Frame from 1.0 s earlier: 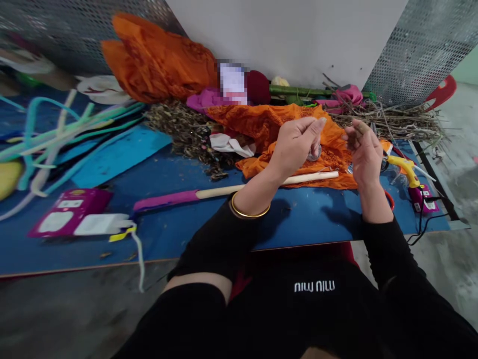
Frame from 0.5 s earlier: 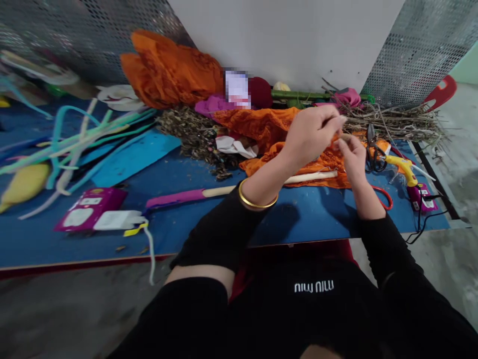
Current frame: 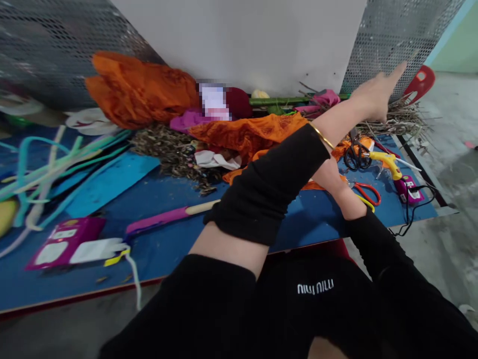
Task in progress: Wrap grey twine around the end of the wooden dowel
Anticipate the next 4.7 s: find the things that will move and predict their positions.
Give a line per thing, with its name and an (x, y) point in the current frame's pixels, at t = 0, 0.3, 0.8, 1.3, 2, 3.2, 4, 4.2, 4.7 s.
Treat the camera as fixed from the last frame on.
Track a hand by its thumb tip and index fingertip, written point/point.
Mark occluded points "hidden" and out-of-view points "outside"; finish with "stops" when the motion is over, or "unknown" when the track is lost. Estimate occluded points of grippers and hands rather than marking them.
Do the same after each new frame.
wooden dowel with purple-wrapped end: (208, 206) (208, 206) (208, 206) (208, 206) (230, 197) (232, 175) (236, 162) (240, 171) (255, 164)
grey twine: (313, 148) (310, 154) (298, 156) (295, 157) (296, 155) (314, 148) (314, 139) (315, 145) (330, 153)
right hand: (308, 159)/(303, 161) (314, 151)/(312, 153) (323, 137)/(323, 138) (320, 149)/(318, 146) (334, 137)/(331, 138) (314, 149)/(314, 146) (316, 151)/(313, 153) (318, 151)/(313, 151) (325, 138)/(327, 147)

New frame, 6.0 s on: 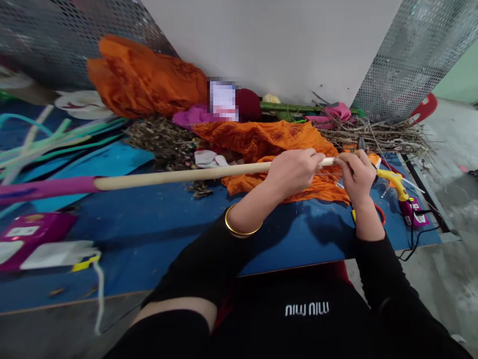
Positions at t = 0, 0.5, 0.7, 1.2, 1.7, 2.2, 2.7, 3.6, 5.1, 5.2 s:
wooden dowel with purple-wrapped end: (176, 177) (209, 165) (212, 169) (214, 172) (207, 167) (227, 178) (178, 189) (218, 175) (178, 182) (171, 178)
grey twine: (333, 162) (336, 165) (336, 168) (337, 176) (334, 166) (335, 151) (328, 154) (336, 159) (326, 164) (327, 167)
left hand: (316, 164)/(317, 163) (318, 168)/(321, 171) (321, 170)/(321, 175) (323, 177)/(323, 183) (319, 169)/(320, 173) (316, 157)/(327, 150) (314, 159)/(317, 155) (318, 163)/(333, 152) (318, 166)/(325, 161) (318, 168)/(324, 164)
right hand: (336, 158)/(334, 160) (333, 154)/(333, 167) (337, 153)/(334, 165) (346, 160)/(338, 169) (331, 158)/(329, 172) (331, 163)/(331, 178) (330, 163)/(327, 168) (327, 159)/(327, 171) (330, 161)/(328, 162) (329, 160)/(329, 163)

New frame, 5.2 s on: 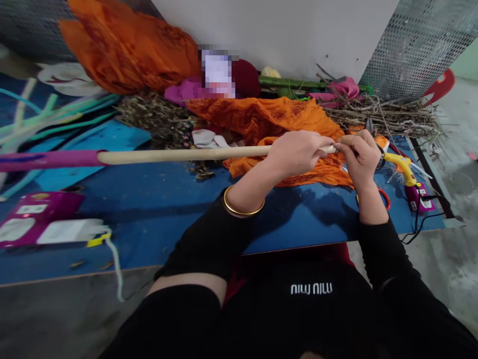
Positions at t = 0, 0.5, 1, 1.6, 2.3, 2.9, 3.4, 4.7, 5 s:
wooden dowel with purple-wrapped end: (168, 156) (205, 151) (214, 165) (175, 170) (198, 148) (219, 165) (215, 167) (186, 145) (210, 152)
grey twine: (333, 149) (339, 146) (335, 128) (330, 137) (338, 151) (336, 135) (329, 120) (338, 160) (339, 149)
left hand: (323, 150)/(329, 147) (325, 150)/(331, 143) (317, 137)/(326, 128) (318, 142)/(323, 139) (326, 153)/(329, 147) (322, 141)/(327, 136) (312, 128)/(320, 120) (325, 158)/(326, 160) (326, 152)/(333, 144)
right hand: (336, 141)/(335, 145) (331, 136)/(335, 151) (330, 144)/(326, 156) (332, 143)/(329, 148) (329, 138)/(334, 151) (332, 136)/(329, 149) (346, 130)/(333, 131) (332, 138)/(336, 151) (329, 138)/(334, 154)

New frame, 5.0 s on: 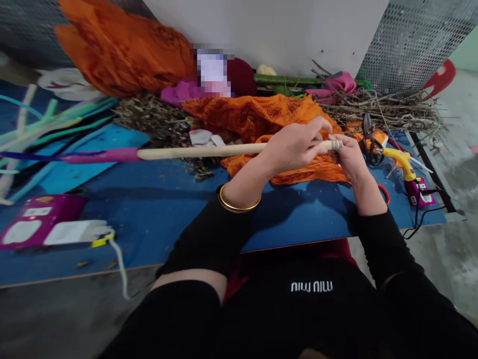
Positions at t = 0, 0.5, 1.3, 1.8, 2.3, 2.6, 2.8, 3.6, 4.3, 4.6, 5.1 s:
wooden dowel with purple-wrapped end: (205, 151) (222, 163) (184, 165) (196, 147) (217, 164) (222, 171) (227, 172) (219, 177) (220, 176) (219, 174) (222, 172)
grey twine: (336, 145) (330, 124) (324, 144) (338, 153) (331, 125) (331, 126) (331, 126) (330, 123) (330, 124) (330, 124) (335, 128)
left hand: (322, 148)/(330, 139) (317, 130)/(323, 127) (320, 145)/(321, 147) (323, 154)/(327, 152) (315, 133)/(321, 132) (317, 132)/(320, 130) (317, 132)/(320, 130) (318, 130)/(319, 129) (318, 131)/(319, 130) (319, 131)/(320, 130) (324, 132)/(324, 132)
right hand: (325, 133)/(331, 150) (324, 137)/(332, 156) (330, 138)/(329, 144) (327, 137)/(334, 145) (323, 134)/(321, 149) (322, 142)/(324, 157) (321, 142)/(324, 158) (382, 117)/(361, 120) (359, 118)/(356, 130) (356, 122)/(354, 129) (355, 123)/(347, 121)

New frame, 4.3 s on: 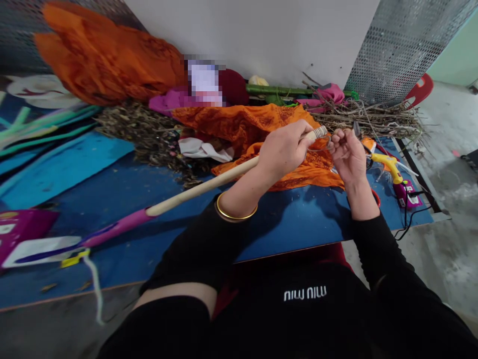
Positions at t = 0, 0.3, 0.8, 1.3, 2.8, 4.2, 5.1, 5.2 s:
wooden dowel with purple-wrapped end: (211, 184) (210, 183) (213, 181) (222, 186) (225, 184) (220, 186) (246, 177) (259, 171)
grey twine: (320, 132) (321, 132) (325, 135) (328, 140) (325, 144) (328, 143) (320, 146) (320, 147)
left hand: (309, 139)/(310, 138) (310, 139)/(311, 138) (314, 140)/(315, 140) (320, 147)/(323, 143) (317, 135)/(317, 139) (320, 133)/(322, 138) (278, 93)/(281, 106) (283, 110)/(285, 114)
right hand: (347, 126)/(345, 138) (345, 130)/(343, 136) (343, 131)/(336, 129) (326, 137)/(320, 144) (326, 137)/(323, 143) (324, 138)/(324, 147) (326, 137)/(318, 137) (326, 137)/(318, 138)

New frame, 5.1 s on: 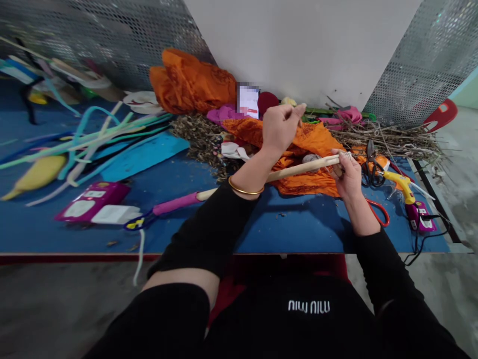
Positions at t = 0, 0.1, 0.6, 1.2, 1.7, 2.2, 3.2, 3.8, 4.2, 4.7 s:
wooden dowel with purple-wrapped end: (267, 178) (279, 175) (252, 182) (245, 176) (246, 181) (248, 179) (243, 173) (232, 169) (249, 167) (235, 177)
grey twine: (333, 159) (334, 160) (342, 155) (342, 144) (350, 162) (352, 176) (333, 151) (336, 168) (342, 169) (334, 151)
left hand: (303, 113)/(304, 124) (305, 127)/(306, 130) (330, 163)/(336, 150) (322, 153)/(333, 139) (328, 167)/(341, 159) (336, 178)/(343, 181) (319, 156)/(327, 145) (325, 170)/(333, 165) (325, 172)/(335, 164) (319, 157)/(327, 151)
right hand: (339, 151)/(332, 151) (339, 151)/(332, 152) (339, 150)/(338, 161) (338, 153)/(334, 164) (355, 150)/(350, 159) (343, 152)/(341, 161) (328, 159)/(324, 168) (337, 157)/(334, 161) (331, 163)/(335, 168) (325, 161)/(327, 172)

